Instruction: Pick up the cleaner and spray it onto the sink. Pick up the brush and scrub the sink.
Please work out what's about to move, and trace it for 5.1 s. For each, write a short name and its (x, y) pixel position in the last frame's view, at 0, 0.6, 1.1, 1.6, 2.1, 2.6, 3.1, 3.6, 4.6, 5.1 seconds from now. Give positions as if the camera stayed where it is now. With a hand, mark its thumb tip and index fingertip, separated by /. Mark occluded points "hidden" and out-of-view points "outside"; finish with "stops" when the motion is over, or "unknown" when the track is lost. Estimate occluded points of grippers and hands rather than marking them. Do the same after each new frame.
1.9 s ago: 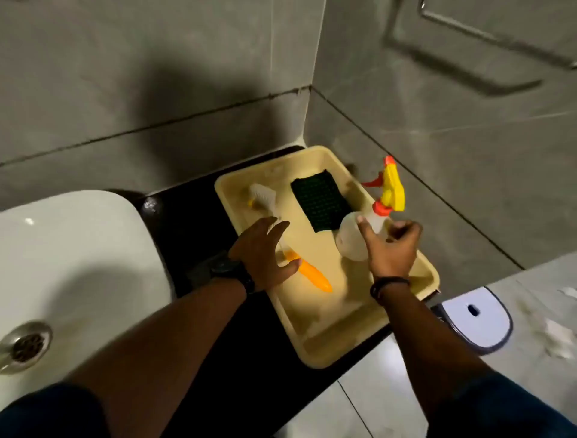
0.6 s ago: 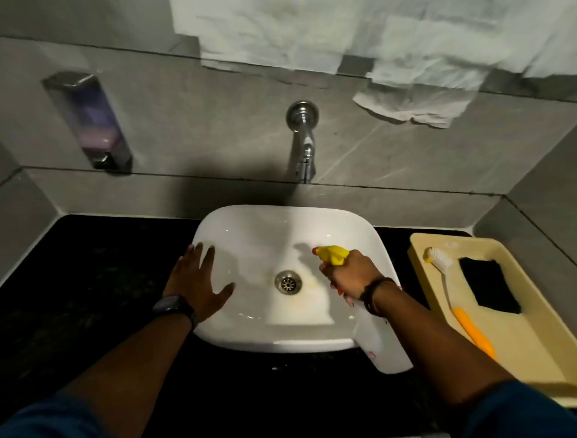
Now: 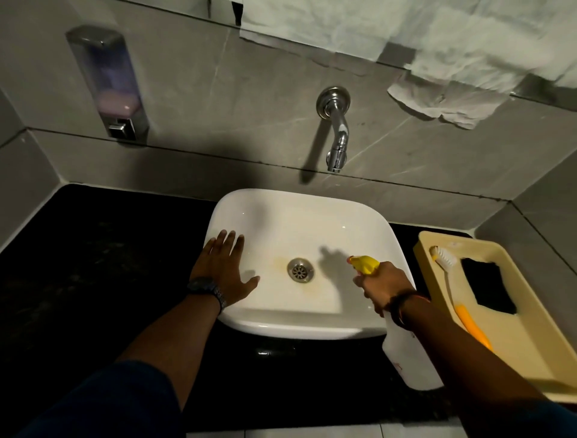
spray bottle with yellow and red trigger: (397, 327) (371, 313) (476, 288) (532, 322) (538, 324) stops
scrub brush with orange handle: (455, 299) (455, 299) (455, 299) (455, 299) (461, 297) (478, 291) (354, 248) (329, 247) (289, 272) (317, 284)
left hand: (259, 273)/(241, 231) (258, 272)/(240, 231) (358, 259)/(345, 235) (477, 309)/(466, 268) (465, 311)/(455, 273) (479, 287)/(467, 253) (265, 241)/(234, 207) (248, 257)/(231, 220) (240, 263)/(238, 223) (245, 265)/(238, 224)
right hand: (358, 279)/(359, 284) (337, 271)/(333, 270) (493, 240)/(492, 237) (564, 291)/(572, 287) (490, 316)/(505, 315) (481, 297)/(481, 309) (366, 248)/(377, 272) (332, 249)/(351, 261) (301, 270)/(316, 280) (331, 284)/(355, 291)

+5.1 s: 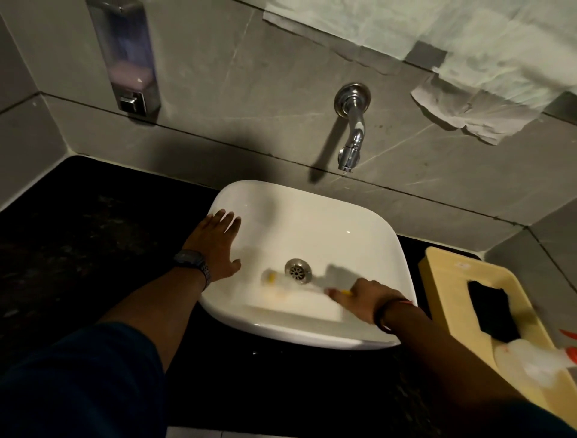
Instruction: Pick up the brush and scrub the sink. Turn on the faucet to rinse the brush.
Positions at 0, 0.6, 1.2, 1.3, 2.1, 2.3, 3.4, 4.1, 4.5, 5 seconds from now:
scrub brush with orange handle: (313, 287) (348, 283) (343, 268) (363, 275) (367, 223) (381, 217) (397, 213) (407, 209) (428, 211) (421, 209)
left hand: (240, 257)/(238, 214) (238, 251)/(238, 212) (237, 252)/(238, 214) (237, 253)/(238, 216) (341, 141)/(351, 153) (343, 146)/(357, 154) (358, 154)/(350, 148) (363, 158)/(345, 130) (362, 150)/(369, 108) (358, 153)/(366, 111)
right hand: (327, 288)/(351, 299) (354, 285)/(377, 301) (347, 274)/(372, 289) (366, 282)/(392, 296) (375, 228)/(406, 255) (388, 225)/(419, 248) (404, 214)/(437, 246) (413, 217)/(441, 246) (430, 223)/(461, 248) (428, 222)/(461, 250)

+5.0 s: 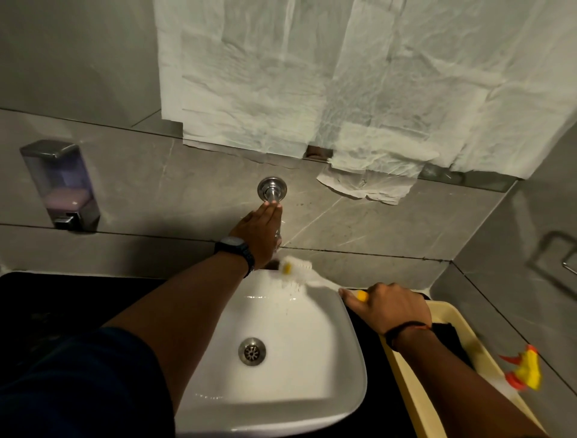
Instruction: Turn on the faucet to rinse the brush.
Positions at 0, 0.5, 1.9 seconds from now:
scrub brush with orange handle: (328, 284) (327, 284) (420, 354)
left hand: (279, 236)/(278, 202) (279, 236)/(277, 203) (411, 349)/(405, 324)
right hand: (341, 290)/(377, 309) (337, 292)/(372, 314) (429, 373)/(432, 376)

